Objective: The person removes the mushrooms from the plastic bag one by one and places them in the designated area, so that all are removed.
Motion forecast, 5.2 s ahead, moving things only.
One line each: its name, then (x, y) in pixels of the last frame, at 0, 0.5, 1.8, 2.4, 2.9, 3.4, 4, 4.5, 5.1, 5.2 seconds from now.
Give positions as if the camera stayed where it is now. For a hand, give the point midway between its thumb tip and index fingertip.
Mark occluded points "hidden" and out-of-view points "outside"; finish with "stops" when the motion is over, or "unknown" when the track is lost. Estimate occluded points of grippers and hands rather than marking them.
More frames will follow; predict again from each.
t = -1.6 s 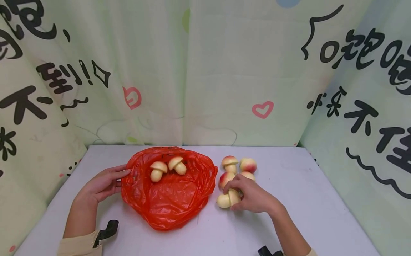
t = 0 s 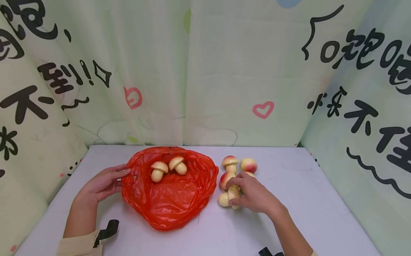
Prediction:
cream mushroom with reddish cap: (230, 198) (219, 199) stops
right hand: (232, 195) (228, 183) (193, 154) (183, 156) (181, 158) (181, 162) (181, 163) (181, 163) (183, 162) (184, 161)

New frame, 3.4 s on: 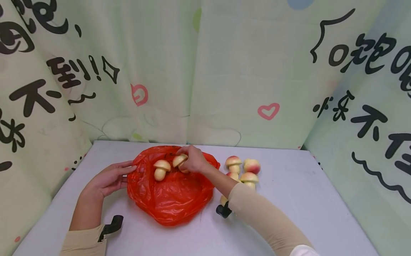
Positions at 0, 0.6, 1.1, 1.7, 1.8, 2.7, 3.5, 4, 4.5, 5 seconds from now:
cream mushroom with reddish cap: (181, 163) (179, 163) (181, 164) (183, 162) (183, 162) (210, 162) (240, 161) (253, 163) (260, 167) (267, 169)
right hand: (184, 161) (185, 162) (185, 162) (187, 161) (188, 160) (214, 159) (245, 157) (257, 159) (264, 163) (271, 166)

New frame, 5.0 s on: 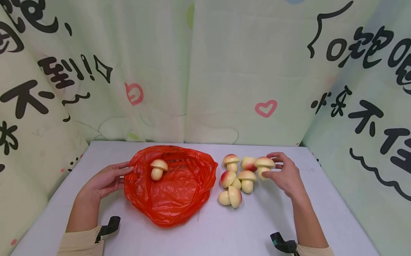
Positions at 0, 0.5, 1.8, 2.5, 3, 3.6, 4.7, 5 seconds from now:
cream mushroom with reddish cap: (264, 167) (268, 169) (265, 176) stops
right hand: (268, 164) (272, 166) (271, 171) (266, 159) (247, 158) (221, 157) (178, 159) (174, 159)

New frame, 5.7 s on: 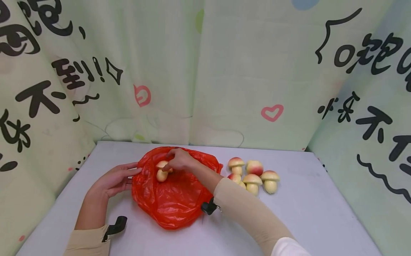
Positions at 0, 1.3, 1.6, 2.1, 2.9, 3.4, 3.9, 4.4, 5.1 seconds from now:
cream mushroom with reddish cap: (163, 171) (167, 171) (170, 171) (176, 171) (191, 170) (210, 172) (229, 177) (245, 188) (256, 200)
right hand: (171, 162) (173, 165) (175, 165) (181, 165) (198, 165) (216, 166) (235, 171) (251, 181) (262, 193)

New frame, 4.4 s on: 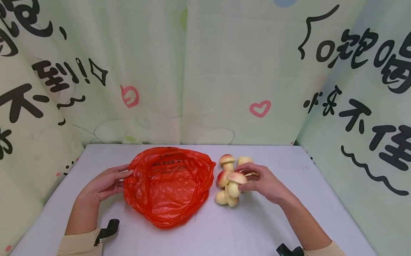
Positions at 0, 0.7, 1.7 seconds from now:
cream mushroom with reddish cap: (236, 183) (246, 195) (248, 200)
right hand: (241, 177) (252, 188) (252, 194)

